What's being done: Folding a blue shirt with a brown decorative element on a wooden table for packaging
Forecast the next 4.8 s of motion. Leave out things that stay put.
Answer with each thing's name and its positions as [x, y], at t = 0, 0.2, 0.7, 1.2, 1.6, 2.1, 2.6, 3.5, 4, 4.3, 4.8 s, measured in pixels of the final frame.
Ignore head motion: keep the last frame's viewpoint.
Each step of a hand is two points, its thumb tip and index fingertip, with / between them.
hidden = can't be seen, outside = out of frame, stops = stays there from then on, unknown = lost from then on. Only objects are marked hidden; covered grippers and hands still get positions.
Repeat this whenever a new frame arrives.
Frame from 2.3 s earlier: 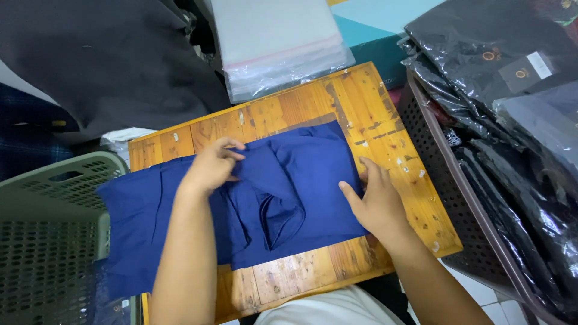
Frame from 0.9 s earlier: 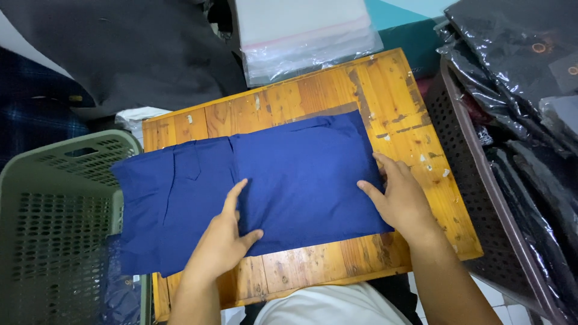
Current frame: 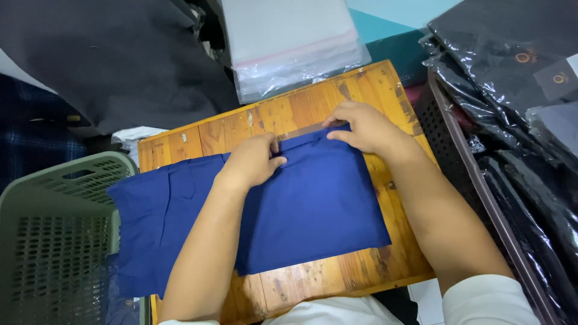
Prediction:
blue shirt with brown trim: [257, 206] [255, 208] [253, 207] [247, 209] [247, 210] [245, 212] [238, 214] [219, 219] [275, 201] [290, 195] [298, 193]
left hand: [283, 159]/[277, 151] [277, 166]/[273, 157] [257, 153]/[245, 152] [243, 169]/[239, 179] [236, 167]/[222, 160] [245, 173]/[223, 143] [236, 167]/[239, 151] [171, 230]/[134, 203] [234, 259]/[234, 216] [244, 205]/[228, 176] [239, 151]/[237, 153]
right hand: [329, 137]/[328, 131] [331, 141]/[329, 134] [345, 130]/[351, 115] [366, 160]/[370, 148] [351, 168]/[366, 155] [280, 251]/[271, 218] [277, 240]/[268, 213] [314, 178]/[327, 159] [378, 154]/[374, 139] [374, 162]/[377, 137] [276, 256]/[270, 240]

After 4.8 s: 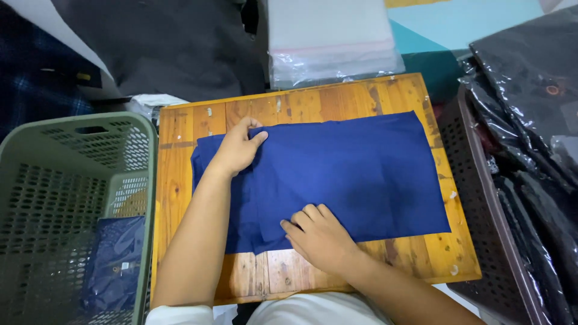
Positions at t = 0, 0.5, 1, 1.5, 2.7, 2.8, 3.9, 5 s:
blue shirt with brown trim: [318, 182] [316, 183] [305, 186] [301, 184] [306, 183] [307, 184] [303, 183] [280, 187]
left hand: [265, 133]/[263, 134] [270, 149]/[274, 142] [243, 156]/[246, 142] [220, 165]/[220, 144] [260, 171]/[243, 140] [259, 173]/[242, 140] [205, 180]/[198, 185] [309, 171]/[301, 138]
right hand: [287, 240]/[284, 224] [289, 236]/[284, 222] [267, 239]/[256, 232] [241, 259]/[232, 235] [377, 155]/[388, 135] [379, 154]/[390, 134] [391, 159]/[415, 147] [334, 142]/[331, 112]

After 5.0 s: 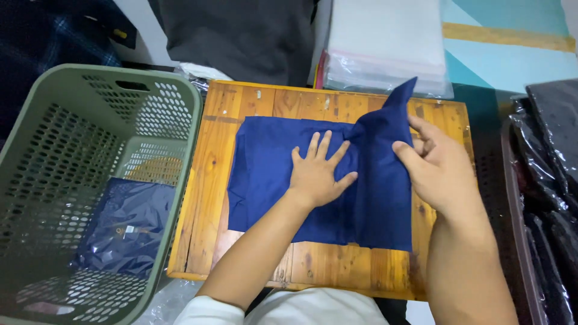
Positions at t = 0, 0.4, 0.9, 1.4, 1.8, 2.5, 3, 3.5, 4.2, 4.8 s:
blue shirt with brown trim: [325, 181] [342, 183] [341, 183] [325, 178] [314, 180] [316, 181] [314, 182] [314, 180] [319, 180] [334, 177]
left hand: [354, 172]/[351, 139] [288, 163]/[288, 146] [239, 174]/[229, 175] [220, 171]/[218, 171] [231, 171]/[218, 169] [238, 162]/[217, 154] [266, 181]/[270, 167] [268, 179]/[258, 160] [252, 162]/[235, 137] [351, 136]/[334, 99]
right hand: [400, 147]/[398, 119] [443, 177]/[444, 163] [362, 187]/[379, 166] [265, 231]/[268, 203] [315, 209]/[319, 187] [341, 200]/[355, 172] [339, 201]/[354, 174] [340, 200]/[355, 174] [356, 239]/[348, 205] [392, 248]/[384, 178]

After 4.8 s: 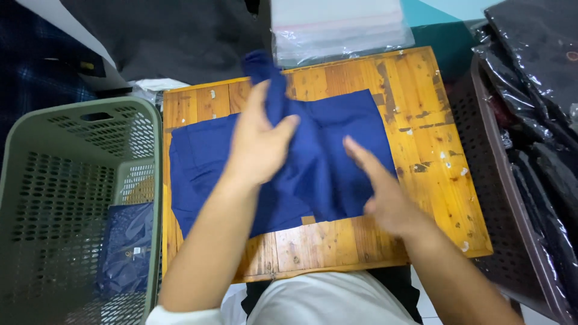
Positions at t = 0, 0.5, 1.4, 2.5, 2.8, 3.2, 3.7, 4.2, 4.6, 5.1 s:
blue shirt with brown trim: [284, 162] [329, 158] [304, 166] [325, 161] [329, 159] [291, 164] [265, 166] [272, 166] stops
left hand: [292, 116]/[267, 82] [472, 96]/[473, 46] [235, 179]/[221, 153] [380, 196]/[379, 155] [415, 201]/[411, 158] [370, 191]/[378, 164] [281, 130]/[289, 129] [273, 174]/[259, 161] [257, 114]/[244, 113] [256, 146]/[238, 117]
right hand: [351, 222]/[342, 150] [543, 100]/[462, 65] [426, 139]/[435, 126] [507, 116]/[517, 114] [506, 109]/[510, 85] [395, 103]/[411, 50] [284, 173]/[287, 126] [383, 148]/[397, 136] [381, 146]/[394, 134] [384, 141]/[392, 135]

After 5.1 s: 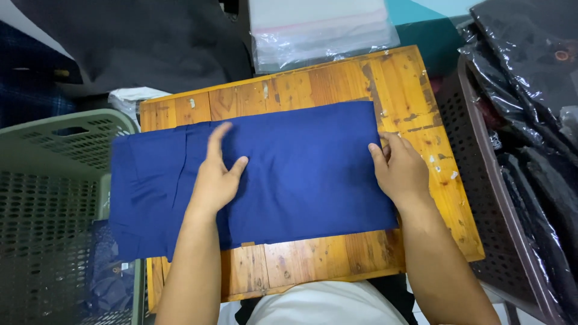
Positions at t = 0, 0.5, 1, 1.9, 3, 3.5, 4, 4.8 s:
blue shirt with brown trim: [255, 179] [252, 180] [248, 181] [243, 183] [277, 175] [286, 173] [290, 169] [216, 181]
left hand: [239, 160]/[218, 129] [242, 183]/[239, 149] [229, 200]/[223, 155] [215, 240]/[222, 196] [273, 177]/[268, 137] [274, 238]/[284, 156] [305, 213]/[305, 152] [166, 155]/[194, 139]
right hand: [372, 148]/[379, 140] [380, 137]/[379, 129] [369, 145]/[374, 132] [359, 155]/[369, 128] [399, 147]/[399, 118] [405, 163]/[399, 135] [379, 132]/[377, 76] [190, 162]/[180, 120]

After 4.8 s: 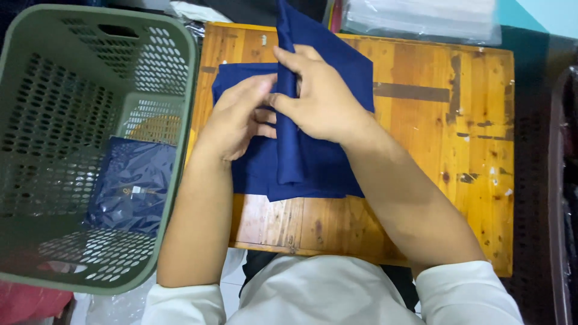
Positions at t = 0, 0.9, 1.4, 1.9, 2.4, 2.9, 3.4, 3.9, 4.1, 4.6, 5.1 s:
blue shirt with brown trim: [294, 126] [285, 134] [280, 131] [299, 130] [304, 127] [305, 124] [304, 131] [303, 131] [302, 131] [305, 131] [306, 136]
left hand: [262, 80]/[281, 74] [235, 140]/[234, 118] [221, 122]/[210, 125] [238, 125]/[235, 126] [290, 142]/[277, 107] [325, 147]/[310, 110] [315, 154]/[288, 110] [368, 135]/[369, 98] [365, 124]/[354, 84] [351, 107]/[337, 72] [299, 107]/[279, 76]
right hand: [276, 97]/[276, 48] [348, 113]/[349, 93] [354, 105]/[353, 87] [355, 112]/[364, 86] [365, 206]/[375, 147] [362, 195]/[380, 151] [383, 193]/[368, 161] [382, 191]/[373, 160] [382, 195]/[371, 161] [371, 148]/[374, 111] [318, 156]/[352, 103]

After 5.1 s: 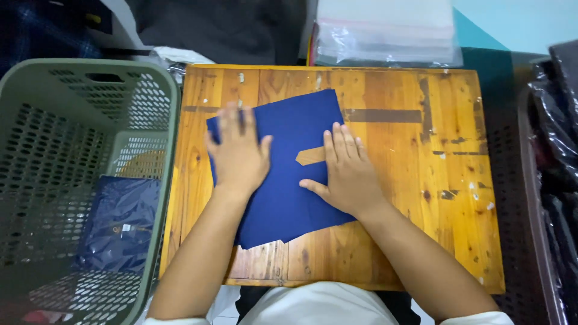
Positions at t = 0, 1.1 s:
left hand: [276, 141]/[255, 113] [237, 127]/[243, 113]
right hand: [298, 187]/[326, 133] [340, 102]/[336, 94]

